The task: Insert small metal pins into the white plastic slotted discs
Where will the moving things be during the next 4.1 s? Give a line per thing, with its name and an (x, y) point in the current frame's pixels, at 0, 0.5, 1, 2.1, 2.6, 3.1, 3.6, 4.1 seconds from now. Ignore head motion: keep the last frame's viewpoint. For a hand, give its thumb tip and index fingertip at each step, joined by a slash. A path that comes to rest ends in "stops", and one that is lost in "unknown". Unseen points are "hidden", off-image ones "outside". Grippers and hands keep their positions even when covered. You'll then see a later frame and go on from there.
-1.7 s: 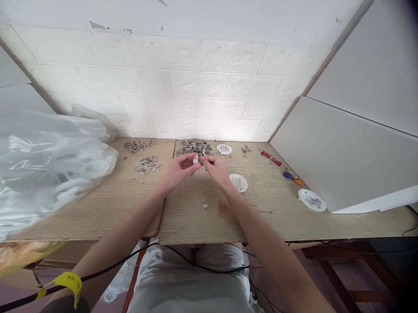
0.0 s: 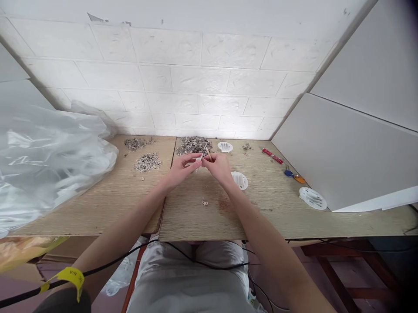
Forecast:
white plastic slotted disc: (199, 161) (198, 160) (188, 152) (181, 157) (184, 160) stops
thin wooden stick: (209, 154) (206, 165) (204, 170) (205, 156) (207, 156) stops
left hand: (203, 161)/(204, 155) (204, 167)/(199, 147) (184, 147)/(190, 143) (193, 154)/(192, 154) (198, 158)/(199, 156) stops
right hand: (200, 160)/(202, 165) (200, 156)/(202, 158) (202, 158)/(198, 154) (196, 156)/(194, 157) (197, 154)/(197, 159) stops

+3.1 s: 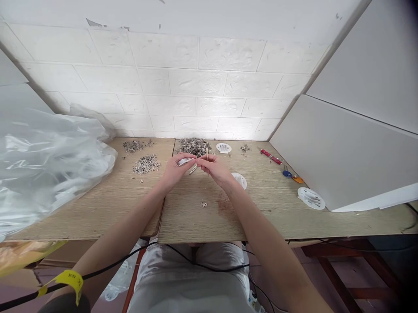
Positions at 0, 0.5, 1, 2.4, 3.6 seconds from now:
white plastic slotted disc: (185, 161) (186, 160) (185, 161) (196, 162) (198, 162)
left hand: (198, 161)/(196, 159) (198, 161)/(196, 157) (197, 161)/(195, 158) (203, 175)/(204, 158) (206, 174)/(208, 160)

